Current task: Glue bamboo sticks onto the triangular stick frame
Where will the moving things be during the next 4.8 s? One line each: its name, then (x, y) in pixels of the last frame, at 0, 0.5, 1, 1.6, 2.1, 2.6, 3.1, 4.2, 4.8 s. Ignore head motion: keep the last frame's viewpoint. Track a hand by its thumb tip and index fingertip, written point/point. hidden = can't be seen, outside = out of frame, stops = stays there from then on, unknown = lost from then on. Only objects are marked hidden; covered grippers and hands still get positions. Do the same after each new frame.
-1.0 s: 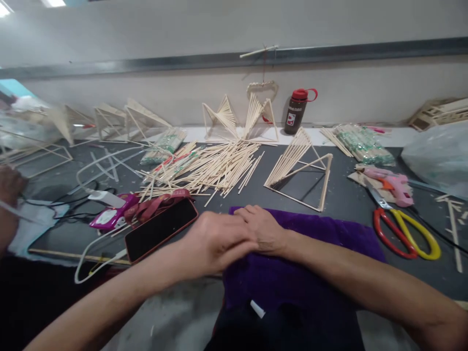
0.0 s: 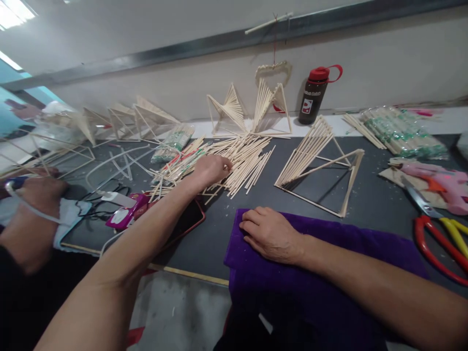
left hand: (227, 170)/(230, 169) (236, 178)/(234, 178) (236, 168)/(233, 170) (244, 177)/(236, 177) (245, 182)/(240, 183) (235, 166)/(234, 165) (232, 173)/(233, 174) (233, 176)/(232, 178) (235, 193)/(236, 190)

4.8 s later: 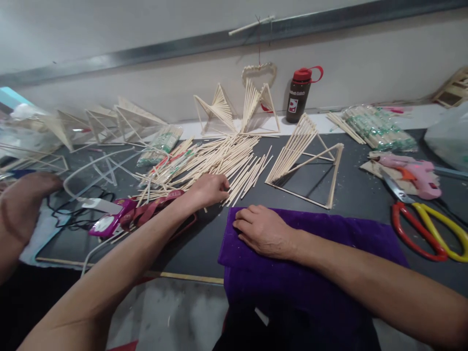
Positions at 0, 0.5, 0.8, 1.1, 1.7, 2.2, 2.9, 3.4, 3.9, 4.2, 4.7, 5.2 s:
single bamboo stick: hidden hidden hidden hidden hidden hidden (365, 71) (330, 133) (322, 134) (319, 135) (309, 150) (304, 153)
left hand: (227, 193)/(228, 190) (231, 182)/(235, 178) (224, 175)/(224, 174) (226, 185)/(223, 185) (219, 173)/(221, 173) (220, 189)/(218, 192) (340, 145)/(330, 147) (329, 165)/(324, 167) (318, 161)/(307, 177) (279, 163)/(283, 174) (283, 173)/(299, 178) (284, 171)/(303, 178)
right hand: (239, 237)/(238, 229) (239, 236)/(238, 229) (239, 236)/(237, 229) (240, 237)/(237, 229) (240, 236)/(238, 230) (240, 236)/(238, 230) outside (350, 66)/(339, 88) (338, 75)/(331, 86) (350, 80)/(345, 84) (327, 115)/(330, 115) (322, 128)/(327, 129)

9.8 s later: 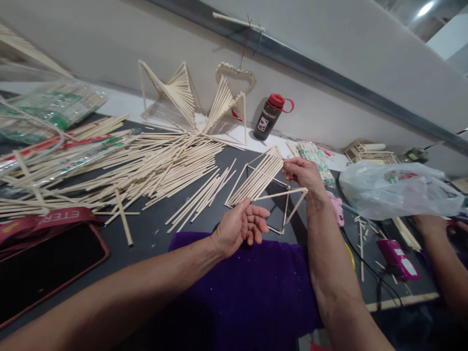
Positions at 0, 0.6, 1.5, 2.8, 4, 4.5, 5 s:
left hand: (249, 199)/(268, 216) (254, 200)/(268, 216) (255, 199)/(268, 216) (274, 172)/(264, 174) (273, 184)/(270, 185) stops

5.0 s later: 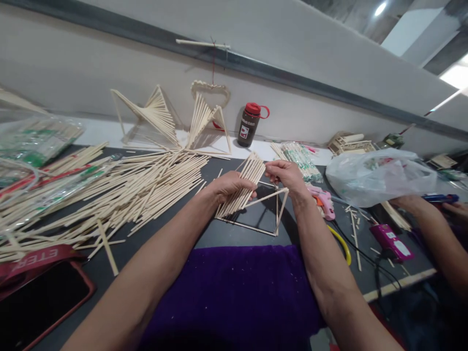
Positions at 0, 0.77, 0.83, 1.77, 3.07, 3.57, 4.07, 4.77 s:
pink hot glue gun: (323, 200) (323, 200) (323, 200) hidden (302, 177) stops
right hand: (266, 168)/(264, 167) (284, 158)/(281, 159) (295, 156)/(292, 157) unknown

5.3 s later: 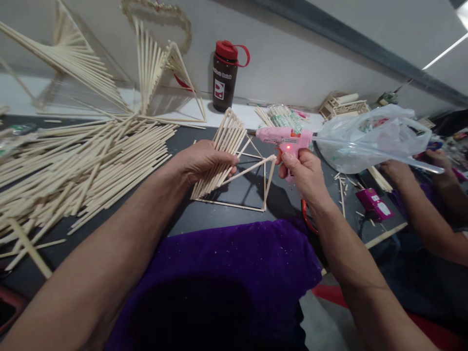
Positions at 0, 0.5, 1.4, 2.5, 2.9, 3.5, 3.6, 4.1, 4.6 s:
pink hot glue gun: (287, 141) (287, 142) (294, 143) (317, 165) (320, 167) (326, 171) stops
right hand: (283, 152)/(278, 162) (283, 153)/(278, 162) (290, 153)/(285, 158) (319, 166)/(321, 167) (309, 159)/(306, 158) (252, 132)/(249, 138) (253, 133)/(249, 139) (252, 133)/(248, 142) (249, 133)/(247, 142)

